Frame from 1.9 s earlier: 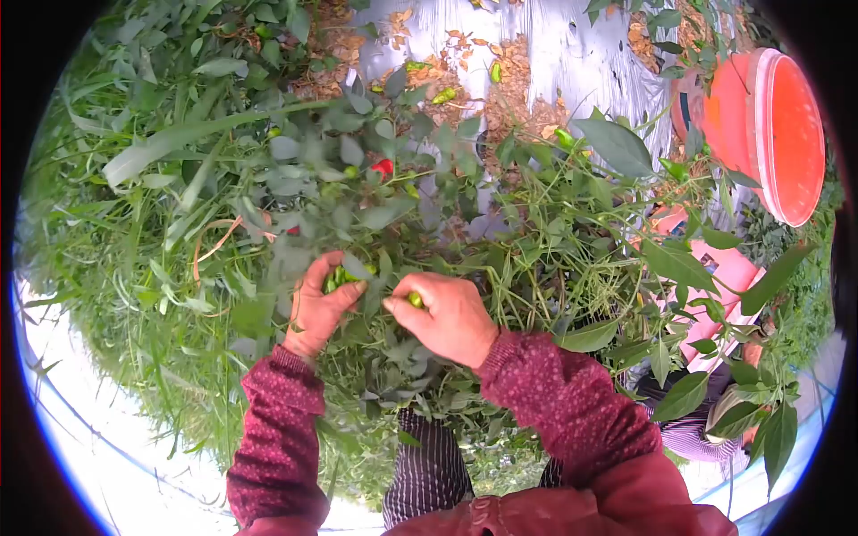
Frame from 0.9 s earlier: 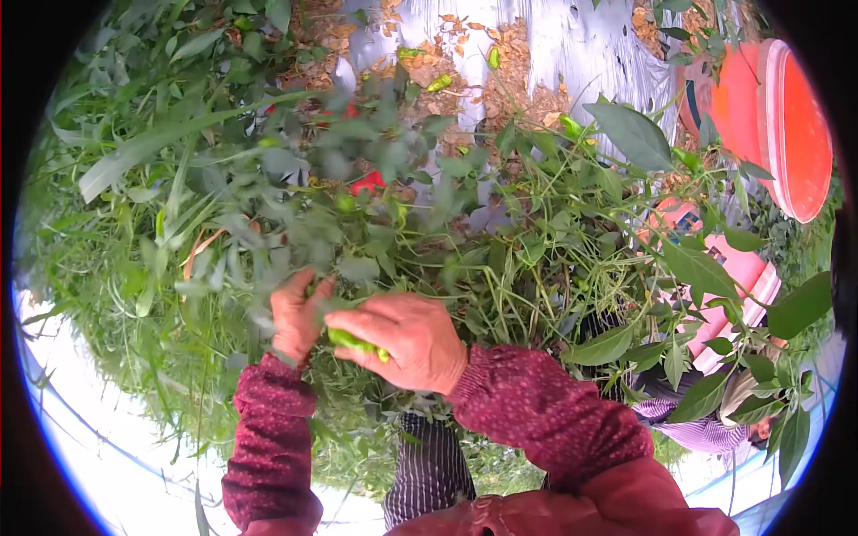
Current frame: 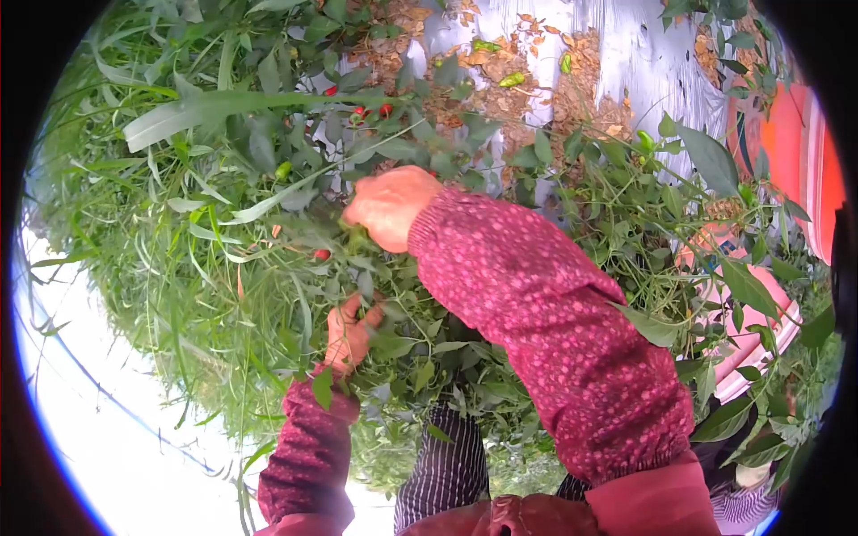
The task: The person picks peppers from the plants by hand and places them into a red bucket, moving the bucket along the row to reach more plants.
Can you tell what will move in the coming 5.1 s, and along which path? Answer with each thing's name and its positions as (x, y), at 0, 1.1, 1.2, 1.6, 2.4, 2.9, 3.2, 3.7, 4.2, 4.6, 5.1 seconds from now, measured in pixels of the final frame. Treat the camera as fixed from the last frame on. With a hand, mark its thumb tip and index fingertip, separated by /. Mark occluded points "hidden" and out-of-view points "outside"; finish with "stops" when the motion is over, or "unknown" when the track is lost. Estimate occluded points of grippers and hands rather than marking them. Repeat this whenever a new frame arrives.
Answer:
handful of green peppers: (349, 222) (402, 353) (404, 355) (423, 369) (457, 390) (454, 385) (453, 383) (463, 365) (470, 366) (477, 377) (692, 341)
single red pepper: hidden hidden hidden hidden hidden hidden (443, 212) (427, 233) (564, 200) (459, 174) (478, 142)
left hand: (381, 309)/(380, 298) (309, 266)/(302, 255) (343, 266)/(328, 255) (372, 283)/(365, 263) (434, 129)/(414, 120) (428, 174)/(427, 171) (415, 224)/(420, 211) (427, 268)/(419, 220) (560, 236)/(562, 197) (469, 182)/(447, 165) (483, 158)/(470, 143)
right hand: (381, 222)/(362, 222) (406, 363)/(405, 343) (411, 364)/(407, 344) (424, 383)/(428, 361) (457, 404)/(460, 376) (456, 399)/(463, 372) (454, 397)/(454, 369) (457, 381)/(456, 353) (462, 385)/(458, 353) (469, 391)/(461, 358) (468, 394)/(466, 361)

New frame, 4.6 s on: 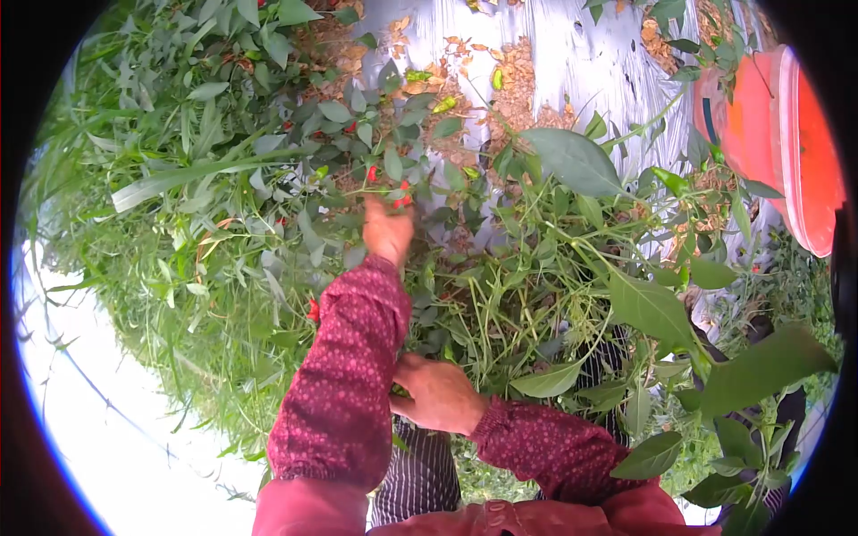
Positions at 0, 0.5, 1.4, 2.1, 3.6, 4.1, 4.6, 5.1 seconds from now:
handful of green peppers: (398, 390) (594, 365) hidden hidden hidden hidden hidden hidden
single red pepper: (401, 202) (400, 174) hidden hidden hidden hidden hidden hidden
sprig of red peppers: hidden hidden hidden hidden hidden (238, 237) (276, 269) (278, 280)
left hand: (409, 209)/(390, 195) (404, 189)/(395, 176) unknown

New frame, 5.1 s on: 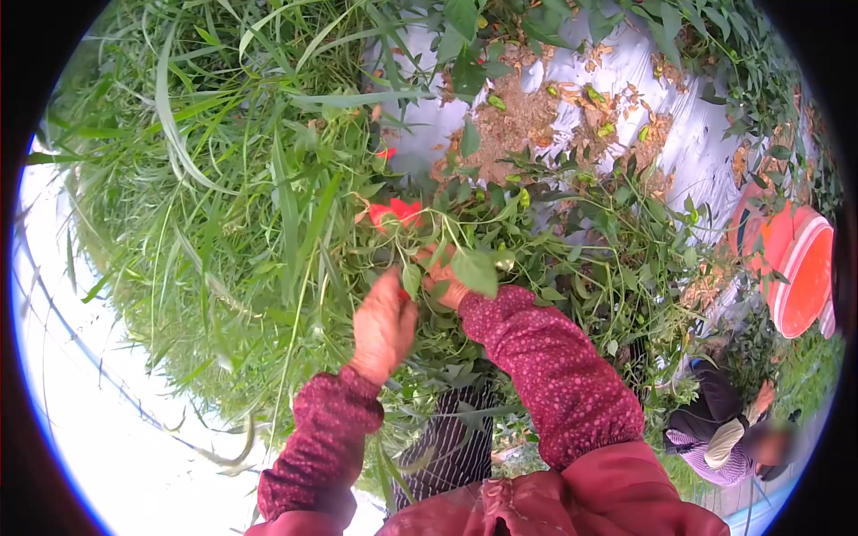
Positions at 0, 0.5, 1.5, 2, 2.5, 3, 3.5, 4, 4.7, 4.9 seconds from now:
sprig of red peppers: (395, 213) (403, 261) (464, 294) (478, 334) (474, 214) (520, 211) (620, 265) (721, 230) (755, 252) (765, 248)
left hand: (410, 300)/(395, 270) (345, 259)/(350, 265) (459, 312)/(450, 290) (465, 335)/(468, 319) (507, 182)/(504, 177) (563, 187)/(552, 202) (691, 246)/(674, 248) (764, 225)/(755, 227) (784, 258)/(778, 237) (794, 267)/(785, 246)
right hand: (432, 253)/(417, 242) (423, 278)/(409, 255) (421, 280)/(411, 259) (428, 283)/(420, 262) (419, 263)/(419, 222) (551, 256)/(540, 228) (645, 344)/(623, 302) (781, 291)/(774, 275) (772, 268)/(762, 232) (779, 263)/(768, 245)

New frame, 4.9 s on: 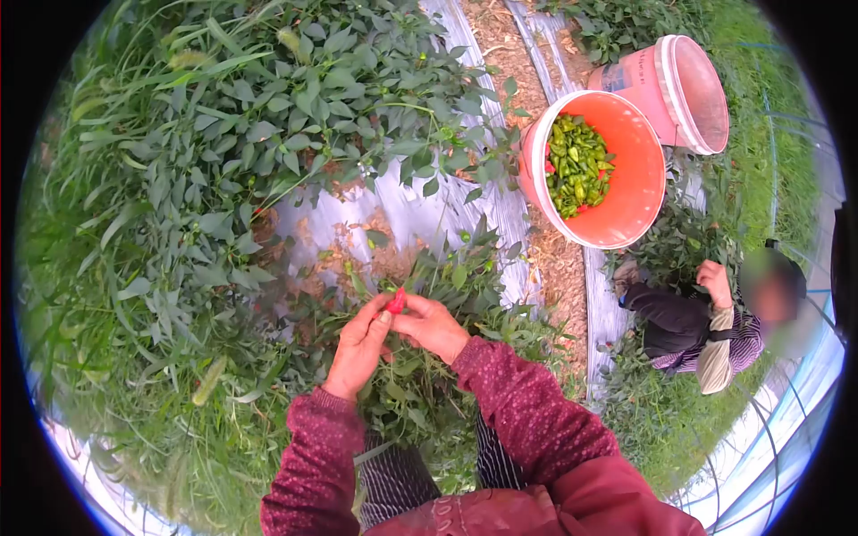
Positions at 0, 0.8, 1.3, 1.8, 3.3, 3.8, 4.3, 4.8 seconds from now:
sprig of red peppers: (395, 303) (447, 296) (464, 280) (524, 259) hidden (605, 215) (604, 213) hidden
left hand: (388, 315)/(390, 295) (443, 309)/(432, 292) (451, 319)/(440, 318) (427, 285)/(422, 253) (599, 225)/(616, 188) (587, 245)/(588, 231) (591, 230)/(590, 221) (569, 253)/(563, 220)
right hand: (388, 318)/(383, 308) (453, 291)/(430, 285) (450, 288)/(446, 285) (527, 240)/(518, 248) (605, 215)/(594, 200) (620, 207)/(612, 207) (617, 207)/(610, 207) (627, 182)/(633, 170)

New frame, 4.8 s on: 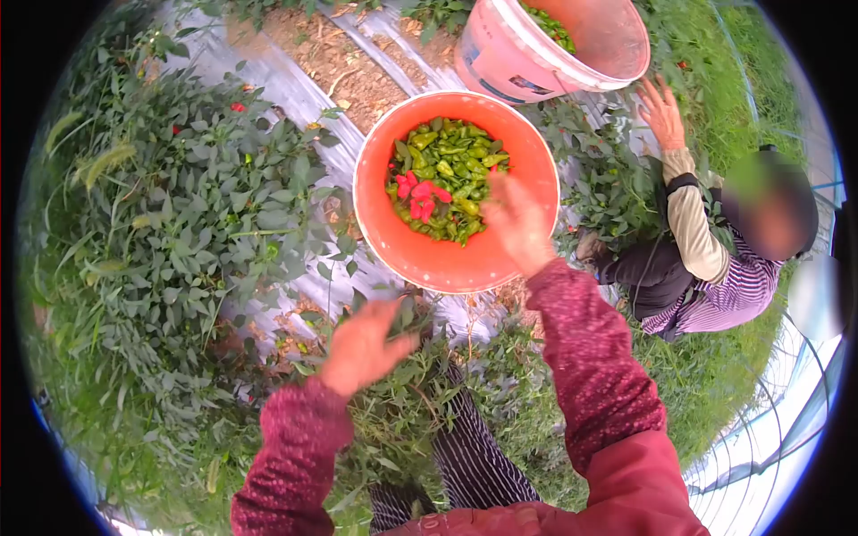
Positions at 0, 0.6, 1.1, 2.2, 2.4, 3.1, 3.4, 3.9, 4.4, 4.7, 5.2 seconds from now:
red bucket with white rim: (456, 190) (453, 191) (449, 191) (472, 194) (474, 195) (452, 185) stops
left hand: (408, 340)/(397, 300) (380, 240)/(358, 226) (364, 235)/(353, 237) (263, 264)/(260, 257) (267, 284)/(272, 286) (222, 343)/(236, 335) (201, 285)/(209, 290) (244, 303)/(242, 305) (238, 350)/(234, 339) (229, 374)/(226, 358) (227, 384)/(219, 364)
right hand: (483, 202)/(490, 180) (537, 149)/(538, 130) (527, 151)/(532, 125) (547, 153)/(552, 137) (547, 156)/(552, 137) (239, 294)/(251, 283) (200, 318)/(190, 298) (225, 325)/(220, 316) (243, 312)/(240, 310) (227, 312)/(227, 312) (225, 367)/(229, 373)

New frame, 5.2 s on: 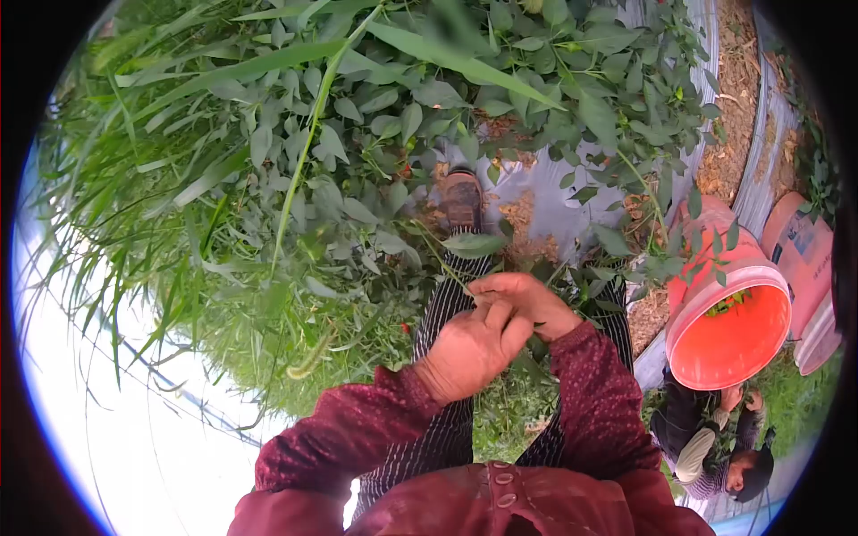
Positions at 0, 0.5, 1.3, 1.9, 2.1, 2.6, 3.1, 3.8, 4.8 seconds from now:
handful of green peppers: hidden hidden (526, 227) (500, 247) (500, 245) (497, 241) (472, 255) (463, 264) (455, 284)
left hand: (504, 340)/(520, 316) (513, 314)/(514, 277) (493, 271)/(487, 218) (491, 286)/(496, 244) (471, 275)/(477, 249) (433, 288)/(434, 259) (321, 245)/(311, 230) (309, 274)/(314, 259) (310, 244)/(326, 228)
right hand: (487, 292)/(473, 289) (495, 264)/(495, 236) (526, 230)/(494, 210) (522, 224)/(476, 216) (519, 226)/(478, 220) (505, 223)/(486, 226) (476, 235)/(453, 243) (465, 246)/(444, 253) (445, 272)/(434, 275)

